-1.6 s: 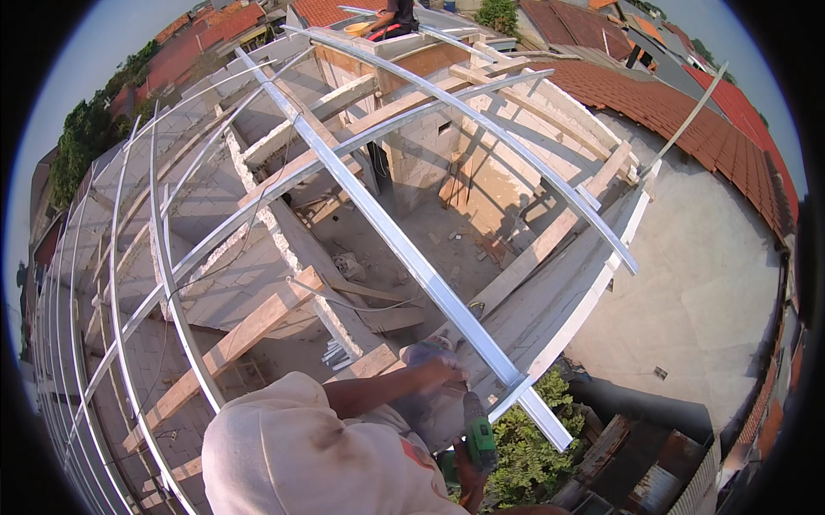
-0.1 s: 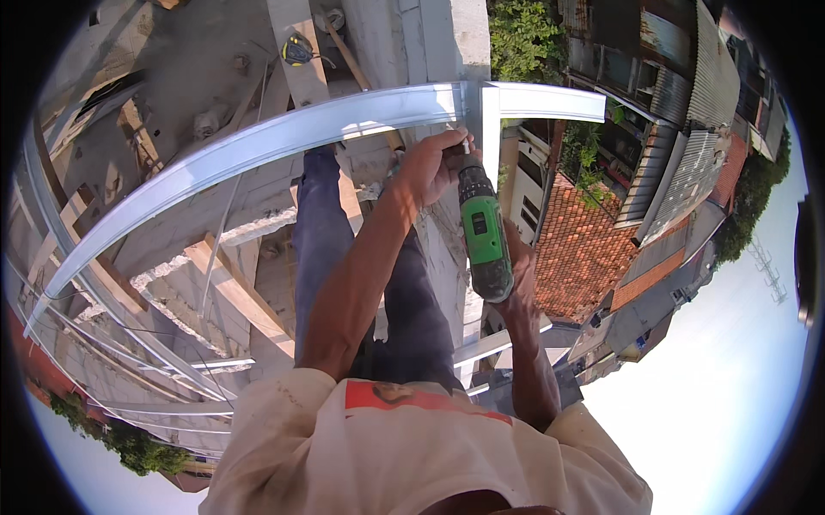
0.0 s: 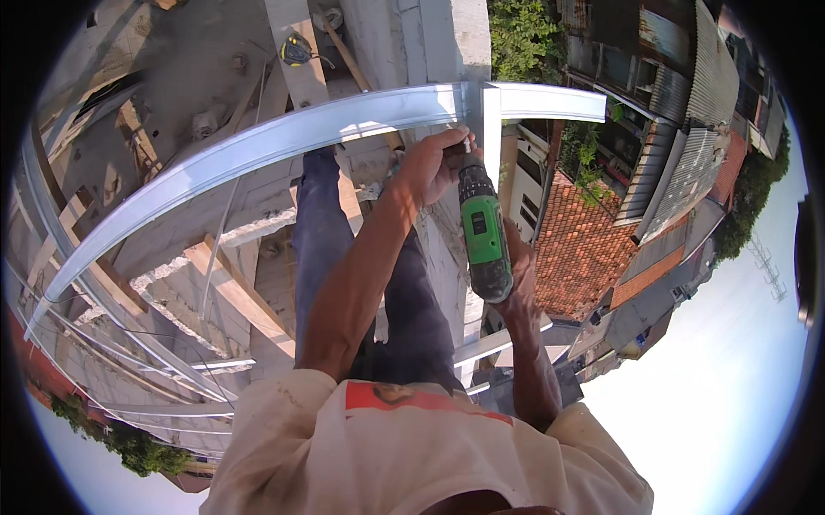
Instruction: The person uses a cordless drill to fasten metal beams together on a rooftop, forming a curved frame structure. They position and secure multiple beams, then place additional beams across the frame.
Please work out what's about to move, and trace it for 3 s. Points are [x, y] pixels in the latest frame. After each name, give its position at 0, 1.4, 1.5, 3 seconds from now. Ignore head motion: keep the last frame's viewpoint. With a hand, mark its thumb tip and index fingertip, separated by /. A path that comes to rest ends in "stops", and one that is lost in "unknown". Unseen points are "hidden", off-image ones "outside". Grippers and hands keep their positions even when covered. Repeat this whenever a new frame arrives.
green cordless drill: [483, 234] [582, 165] [589, 156] [516, 176]
small metal screw: [465, 138] [482, 82] [480, 78] [462, 94]
left hand: [460, 127]/[467, 135] [486, 87]/[500, 88] [493, 84]/[503, 82] [466, 106]/[469, 100]
right hand: [470, 240]/[486, 224] [539, 200]/[551, 164] [562, 187]/[573, 144] [496, 196]/[512, 153]

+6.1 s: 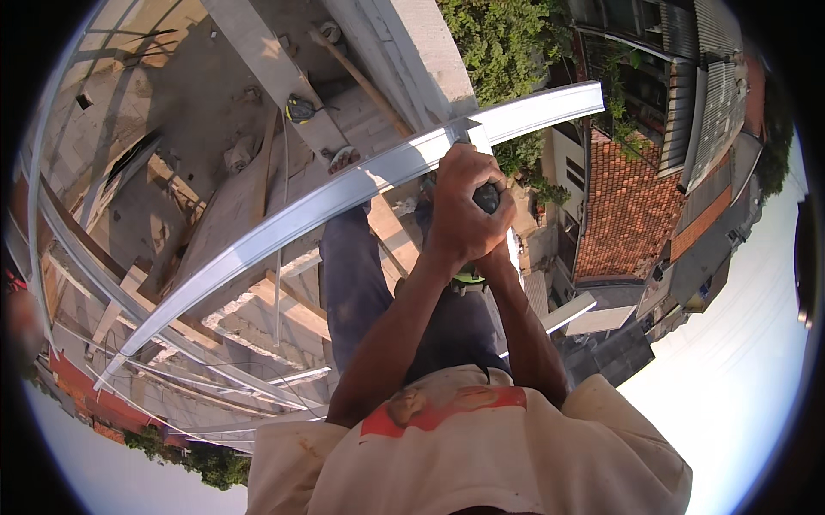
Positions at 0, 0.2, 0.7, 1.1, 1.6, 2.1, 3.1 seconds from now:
green cordless drill: [482, 212] [481, 212] [475, 209] [479, 208] [487, 205] [493, 206] [473, 185]
left hand: [502, 194]/[498, 183] [503, 194]/[497, 185] [496, 190]/[490, 180] [501, 185]/[498, 176] [507, 184]/[503, 176] [511, 184]/[505, 179] [450, 190]/[438, 168]
right hand: [448, 197]/[459, 181] [450, 196]/[461, 179] [450, 196]/[461, 178] [454, 195]/[464, 177] [458, 197]/[469, 177] [463, 203]/[474, 182] [452, 212]/[469, 194]

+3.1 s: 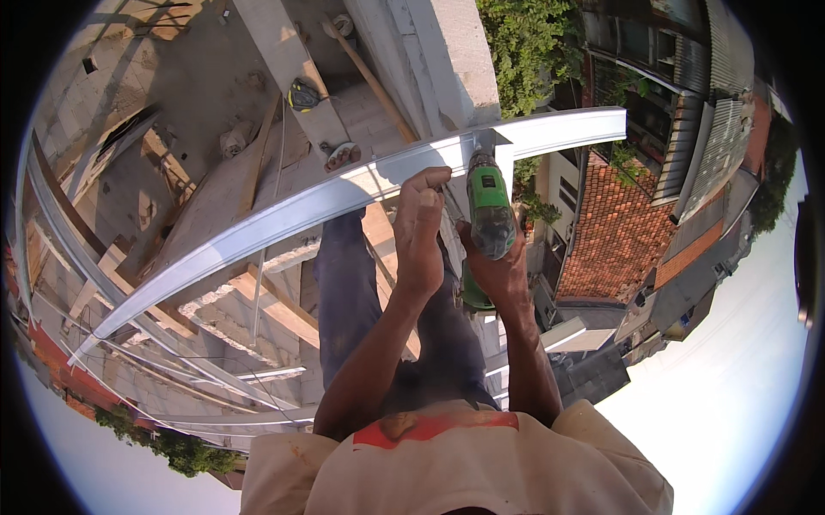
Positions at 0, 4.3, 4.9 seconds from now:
green cordless drill: [489, 203] [511, 286] [498, 288]
left hand: [468, 207]/[454, 180] [454, 169]/[451, 160] [445, 167]/[454, 164]
right hand: [462, 230]/[483, 213] [477, 285]/[499, 270] [472, 288]/[482, 272]

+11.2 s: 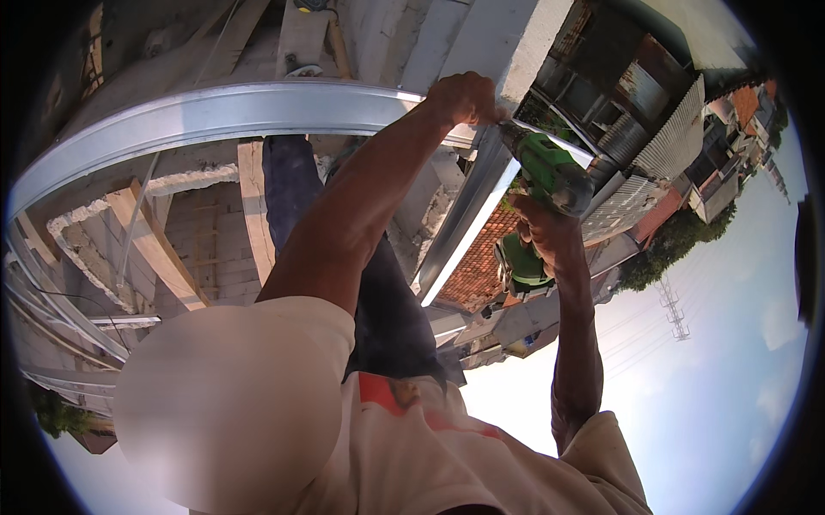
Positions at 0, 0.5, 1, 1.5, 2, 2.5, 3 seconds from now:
green cordless drill: [549, 174] [587, 203] [561, 252] [537, 228] [529, 211] [515, 207] [512, 212]
small metal screw: hidden [516, 124] [511, 161] [505, 142] [501, 129] hidden hidden
left hand: [507, 116]/[477, 102] [509, 113]/[476, 101] [483, 123]/[492, 111] [478, 121]/[493, 110] [481, 126]/[493, 115] [478, 128]/[493, 113] [475, 130]/[493, 115]
right hand: [515, 195]/[521, 190] [544, 216]/[545, 202] [520, 267]/[521, 253] [493, 241]/[495, 237] [487, 219]/[489, 227] [471, 217]/[471, 226] [463, 219]/[478, 202]

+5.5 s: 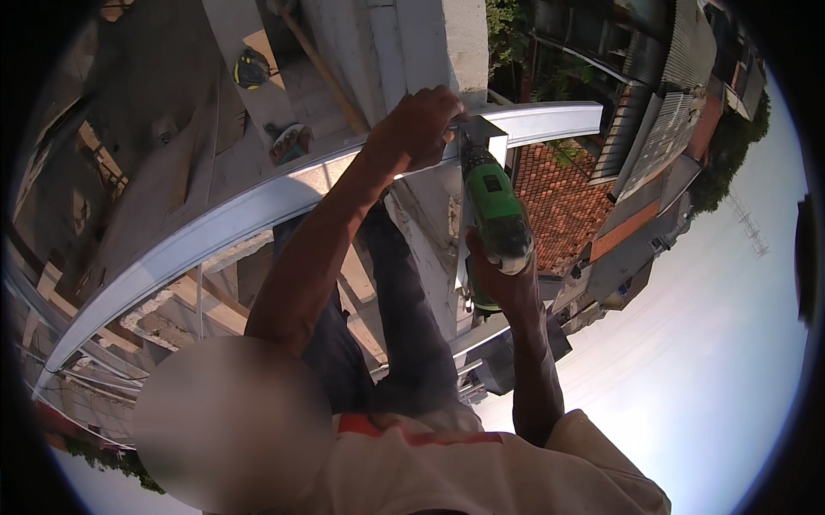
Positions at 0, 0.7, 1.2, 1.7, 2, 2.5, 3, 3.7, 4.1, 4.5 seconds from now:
green cordless drill: [495, 209] [447, 210] [435, 207] [444, 212] [463, 217] [482, 208] [500, 200] [526, 175] [530, 162] [528, 155]
left hand: [453, 135]/[458, 111] [412, 129]/[413, 111] [466, 110]/[471, 108] [470, 115]/[471, 112] [466, 117]/[473, 114] [474, 125]/[484, 115] [479, 119]/[484, 113] [485, 116]/[450, 101] [474, 111]/[465, 95] [476, 108]/[455, 92]
right hand: [475, 238]/[493, 219] [436, 232]/[474, 217] [428, 245]/[463, 225] [439, 239]/[476, 221] [445, 238]/[487, 222] [458, 243]/[486, 221] [477, 235]/[503, 210] [499, 219]/[507, 205] [512, 208]/[518, 202] [525, 207]/[525, 194]

